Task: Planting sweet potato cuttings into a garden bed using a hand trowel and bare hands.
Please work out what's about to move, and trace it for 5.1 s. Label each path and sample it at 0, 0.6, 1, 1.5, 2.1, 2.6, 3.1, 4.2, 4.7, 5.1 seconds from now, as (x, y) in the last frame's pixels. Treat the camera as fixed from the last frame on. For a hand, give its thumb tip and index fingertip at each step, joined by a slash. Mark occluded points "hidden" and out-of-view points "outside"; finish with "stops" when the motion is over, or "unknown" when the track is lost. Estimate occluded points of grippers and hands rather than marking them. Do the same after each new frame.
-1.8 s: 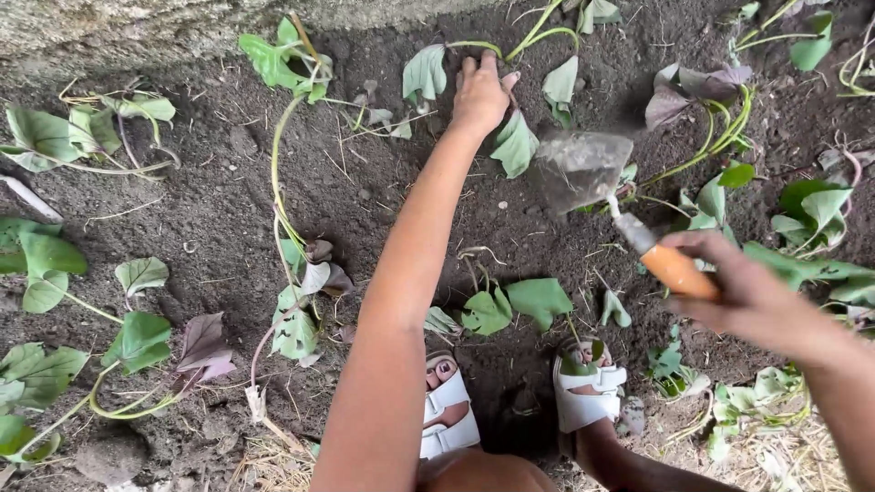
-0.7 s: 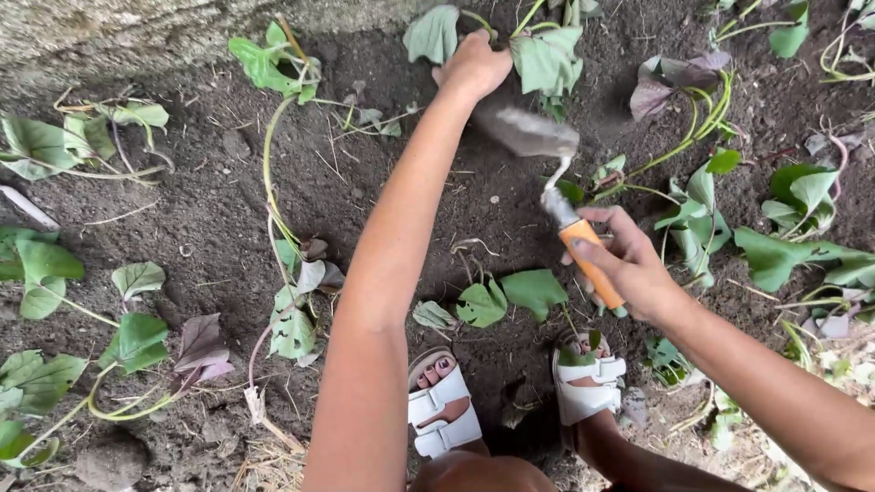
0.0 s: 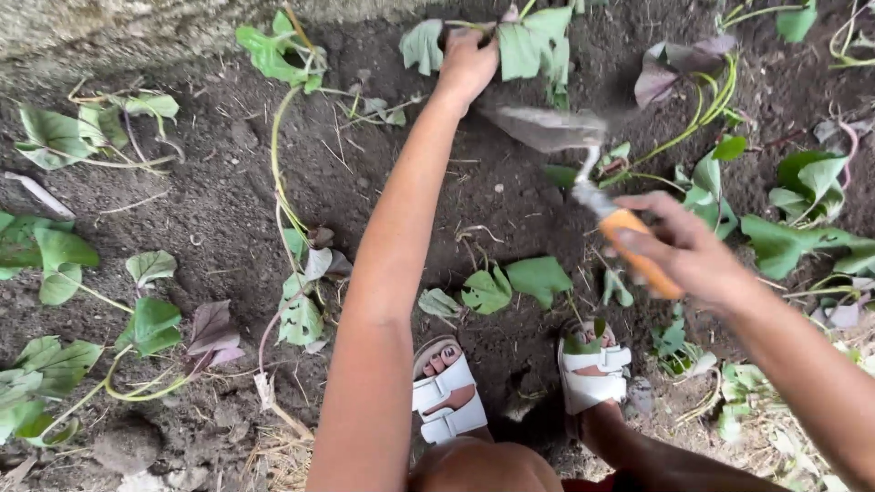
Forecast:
hand trowel with orange handle: (585, 189) (580, 198) (608, 208) (623, 181) (629, 179) (714, 109) (640, 104) (615, 102) (613, 109) (627, 82)
sweet potato cutting with pale green leaves: (499, 27) (496, 28) (495, 33) (497, 32) (495, 28) (507, 28) (521, 35) (510, 11) (502, 10) (502, 10)
left hand: (508, 28)/(494, 26) (507, 27)/(498, 29) (504, 27)/(499, 33) (504, 23)/(494, 34) (508, 15)/(510, 40) (541, 43)/(500, 8) (530, 46)/(496, 46) (495, 18)/(495, 40) (491, 23)/(507, 60) (492, 20)/(497, 34)
right hand: (625, 237)/(610, 205) (621, 246)/(609, 215) (665, 269)/(649, 236) (679, 246)/(664, 209) (682, 241)/(672, 208) (754, 144)/(721, 134) (681, 127)/(656, 139) (637, 121)/(613, 135) (641, 129)/(619, 143) (626, 120)/(613, 120)

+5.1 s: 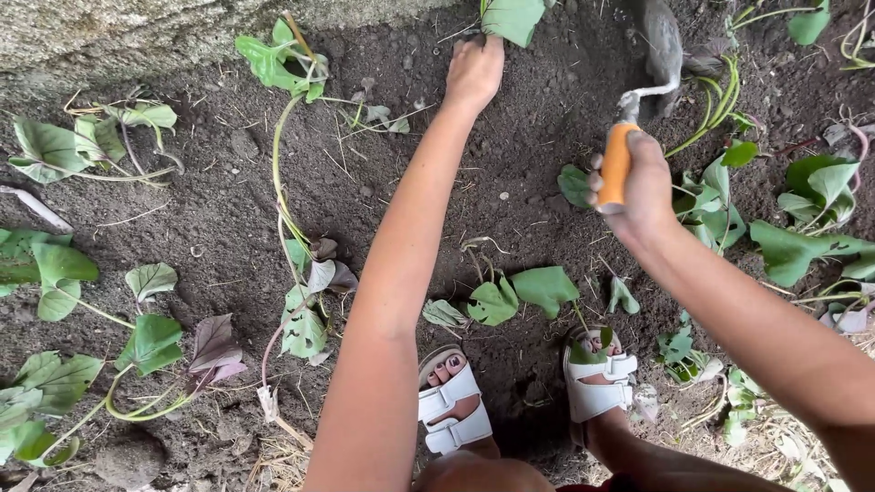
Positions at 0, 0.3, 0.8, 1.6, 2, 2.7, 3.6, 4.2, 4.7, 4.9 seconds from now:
hand trowel with orange handle: (633, 98) (589, 104) (573, 98) stops
sweet potato cutting with pale green leaves: (503, 21) (502, 20) (528, 31) (540, 28) (523, 34) (521, 22) stops
left hand: (493, 31)/(498, 44) (494, 34)/(496, 39) (516, 50)/(490, 50) (494, 105)/(482, 28) (467, 90)/(465, 43) (449, 91)/(481, 36) (464, 128)/(469, 78) (468, 120)/(459, 41) (472, 109)/(470, 47) (472, 106)/(471, 45)
right hand: (631, 135)/(618, 135) (573, 160)/(596, 95) (506, 88)/(510, 82) (509, 85)/(525, 65) (505, 99)/(519, 88) (483, 78)/(506, 61) (482, 125)/(515, 61) (483, 90)/(527, 85) (496, 95)/(501, 61) (497, 90)/(502, 61)

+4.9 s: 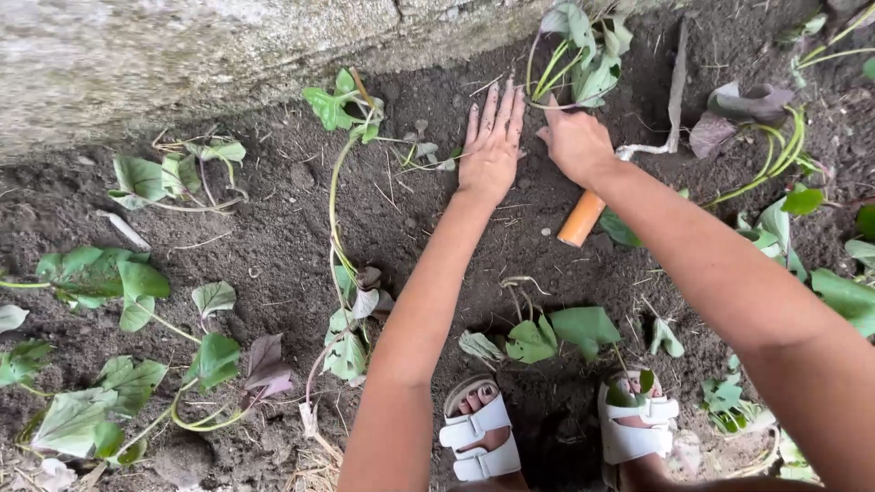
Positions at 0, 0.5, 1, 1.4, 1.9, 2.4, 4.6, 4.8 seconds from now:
hand trowel with orange handle: (630, 150) (632, 167) (698, 177) (845, 191) (687, 302) outside hidden (855, 226)
sweet potato cutting with purple and green leaves: (772, 161) (772, 161) (772, 161) (772, 161) (772, 161) (772, 161) (774, 370) (725, 359)
left hand: (518, 147)/(521, 90) (548, 254)/(532, 201) (475, 227)/(504, 198) (444, 222)/(450, 204) (468, 240)/(454, 237) (549, 306)/(538, 268) (709, 358)/(715, 356) (682, 299)/(663, 272)
right hand: (544, 132)/(550, 103) (604, 216)/(586, 198) (629, 206)/(638, 167) outside (667, 216)/(684, 203) outside unknown

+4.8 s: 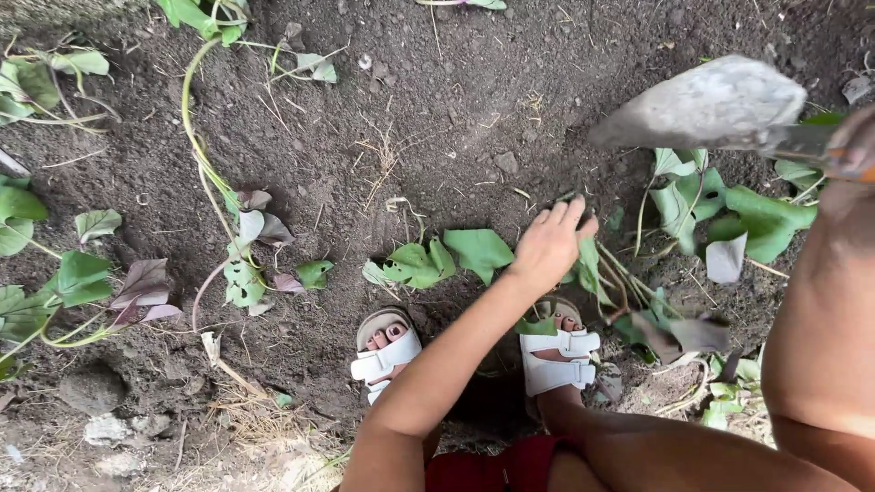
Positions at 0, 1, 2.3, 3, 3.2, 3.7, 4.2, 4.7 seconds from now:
hand trowel with orange handle: (759, 130) (709, 134) (727, 72) (658, 142) (575, 119) (620, 188) (590, 184) (645, 183)
sweet potato cutting with purple and green leaves: (622, 280) (649, 292) (410, 83) (436, 189) (433, 202) stops
left hand: (595, 227)/(581, 200) (583, 260)/(586, 254) (463, 123)/(466, 115) (487, 148)/(485, 141) (461, 158)/(467, 145) (485, 159)/(494, 139) (484, 149)/(492, 138) (469, 143)/(487, 139)
right hand: outside/(857, 155) (840, 220)/(818, 210) outside/(820, 110) (804, 162)/(792, 165) (632, 80)/(636, 104) (696, 224)/(699, 224) (632, 224)/(641, 237) (740, 253)/(743, 261)

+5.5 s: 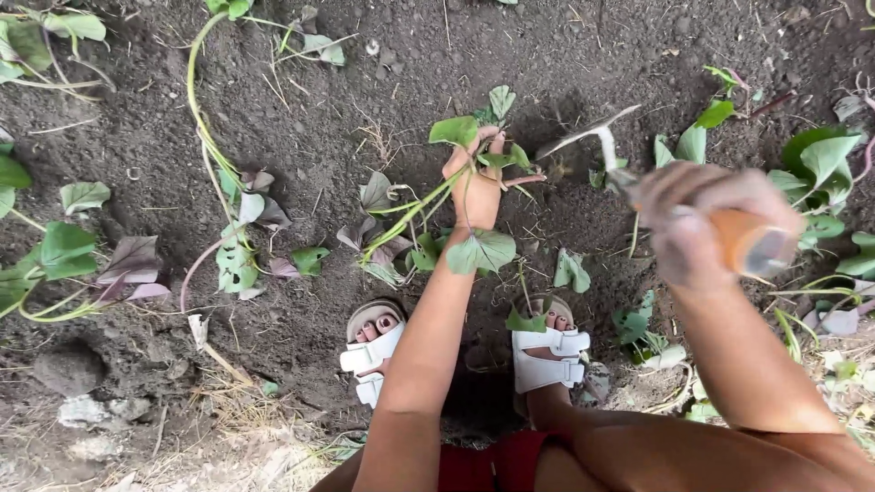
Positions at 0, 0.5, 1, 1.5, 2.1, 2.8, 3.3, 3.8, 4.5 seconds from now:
hand trowel with orange handle: (615, 174) (610, 204) (628, 185) (617, 240) (586, 165) (561, 145) (593, 225) (569, 176) (618, 216)
left hand: (475, 140)/(487, 135) (469, 141)/(491, 131) (472, 142)/(488, 130) (478, 145)/(492, 131) (456, 151)/(472, 131) (479, 150)/(475, 129) (478, 137)/(483, 128) stops
right hand: (662, 209)/(670, 223) (639, 265)/(649, 277) (690, 236)/(708, 259) (637, 316)/(648, 322) (620, 187)/(631, 200) (581, 183)/(594, 189) (614, 287)/(624, 294) (586, 217)/(597, 226) (651, 285)/(662, 286)

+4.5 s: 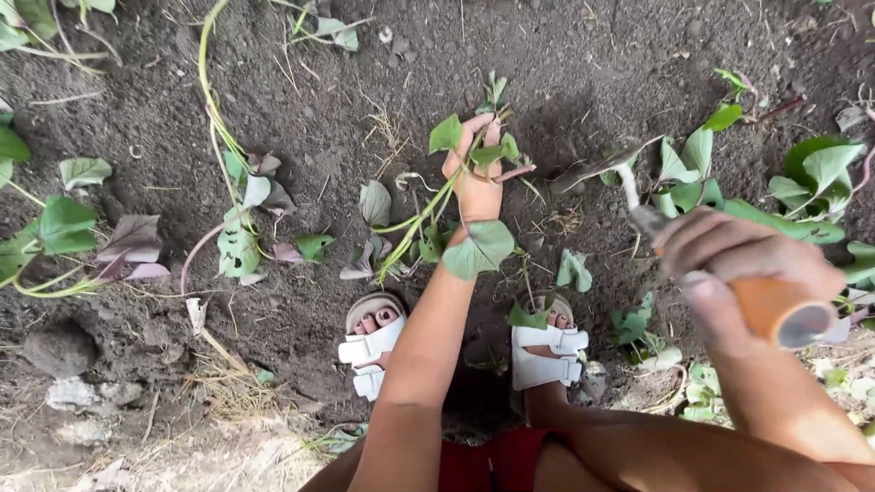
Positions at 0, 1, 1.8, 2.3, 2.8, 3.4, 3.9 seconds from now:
hand trowel with orange handle: (638, 210) (646, 178) (667, 141) (630, 155) (655, 147) (594, 160) (647, 153)
right hand: (671, 280)/(681, 282) (726, 211)/(780, 205) (741, 125)/(763, 113) (849, 165)/(800, 188) outside/(811, 111) (712, 155)/(704, 166) (839, 207)/(805, 184)

